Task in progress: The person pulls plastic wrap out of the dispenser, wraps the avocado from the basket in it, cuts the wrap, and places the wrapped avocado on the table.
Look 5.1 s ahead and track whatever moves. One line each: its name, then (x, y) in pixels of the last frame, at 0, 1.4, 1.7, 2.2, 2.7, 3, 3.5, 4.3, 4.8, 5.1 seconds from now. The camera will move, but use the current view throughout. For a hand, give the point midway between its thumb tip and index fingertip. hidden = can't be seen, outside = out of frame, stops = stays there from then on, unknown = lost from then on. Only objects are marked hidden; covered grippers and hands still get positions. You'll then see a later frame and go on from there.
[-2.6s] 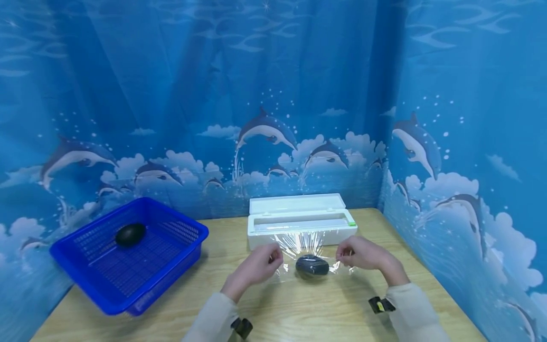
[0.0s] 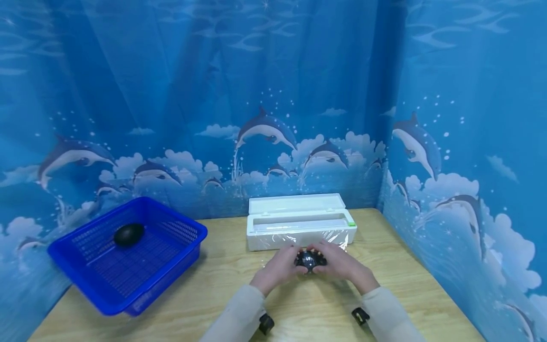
left hand: (305, 264) (304, 268) (303, 269) (302, 268) (303, 266) (300, 262) (290, 255) (283, 253) (282, 250) (282, 248)
right hand: (310, 261) (310, 262) (310, 262) (310, 262) (311, 261) (313, 256) (339, 233) (344, 226) stops

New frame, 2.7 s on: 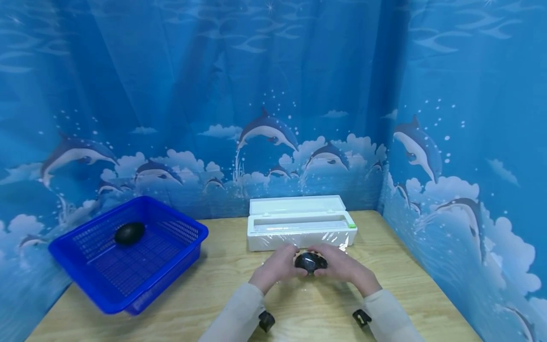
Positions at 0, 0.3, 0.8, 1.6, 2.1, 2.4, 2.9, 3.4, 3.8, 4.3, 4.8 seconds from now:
left hand: (303, 267) (301, 263) (291, 256) (284, 253) (283, 250) (283, 249) (293, 237) (311, 231) (330, 227) (347, 231) (353, 235)
right hand: (311, 262) (314, 257) (340, 234) (345, 228) stops

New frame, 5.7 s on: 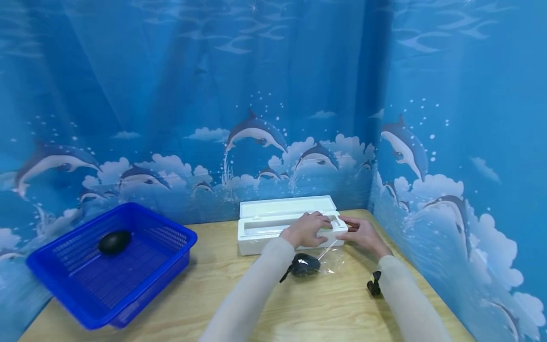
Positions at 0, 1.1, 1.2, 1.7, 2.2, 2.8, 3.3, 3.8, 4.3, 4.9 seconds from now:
left hand: (330, 234) (299, 239) (295, 238) (276, 240) (265, 241) (250, 243) (251, 241) (294, 259) (302, 259) (299, 266)

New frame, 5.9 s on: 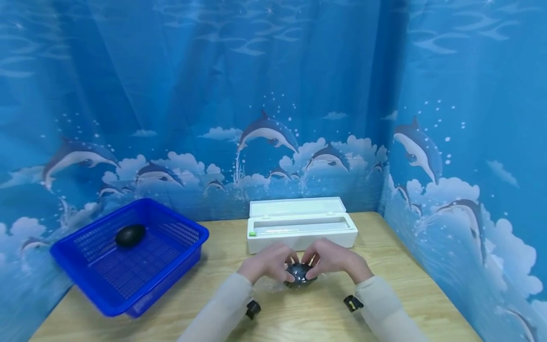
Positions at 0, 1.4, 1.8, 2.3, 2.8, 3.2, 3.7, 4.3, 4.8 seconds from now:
dark green avocado: (299, 275) (289, 284) (289, 283) (287, 282) (287, 284) (286, 286) (284, 287) (284, 289) (283, 291)
sheet of clear plastic wrap: (299, 275) (289, 285) (288, 285) (287, 286) (291, 293) (286, 295) stops
left hand: (295, 274) (287, 288) (287, 282) (284, 278) (285, 270) (284, 276) (280, 281) (279, 283) (276, 287)
right hand: (303, 274) (290, 285) (291, 282) (288, 280) (293, 286) (291, 287) (281, 279) (282, 284) (283, 289)

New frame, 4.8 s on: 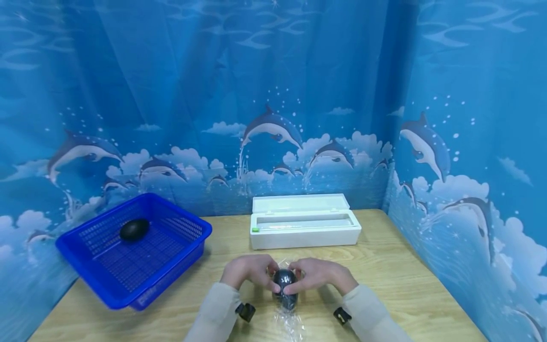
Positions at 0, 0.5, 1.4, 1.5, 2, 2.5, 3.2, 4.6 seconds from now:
dark green avocado: (285, 288) (286, 287) (285, 289) (286, 289) (286, 289) (285, 272) (287, 259) (281, 259)
sheet of clear plastic wrap: (288, 295) (288, 296) (287, 297) (287, 298) (288, 298) (286, 284) (287, 270) (281, 259)
left hand: (279, 284) (280, 283) (282, 283) (282, 285) (281, 286) (283, 268) (283, 251) (279, 261)
right hand: (286, 286) (288, 289) (287, 289) (287, 290) (288, 289) (289, 275) (285, 259) (284, 260)

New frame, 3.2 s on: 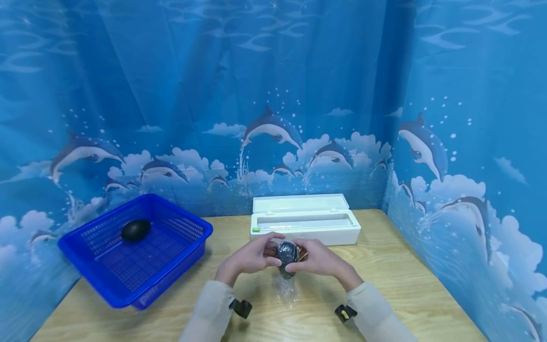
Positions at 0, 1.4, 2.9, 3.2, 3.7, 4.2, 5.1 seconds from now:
dark green avocado: (287, 258) (281, 258) (284, 273) stops
sheet of clear plastic wrap: (287, 269) (281, 258) (284, 268) (284, 269) (285, 273) stops
left hand: (284, 251) (279, 261) (278, 249) (277, 248) (282, 258) (282, 268) (280, 269)
right hand: (285, 258) (284, 259) (285, 250) (287, 249) (284, 267) (288, 273) (287, 272)

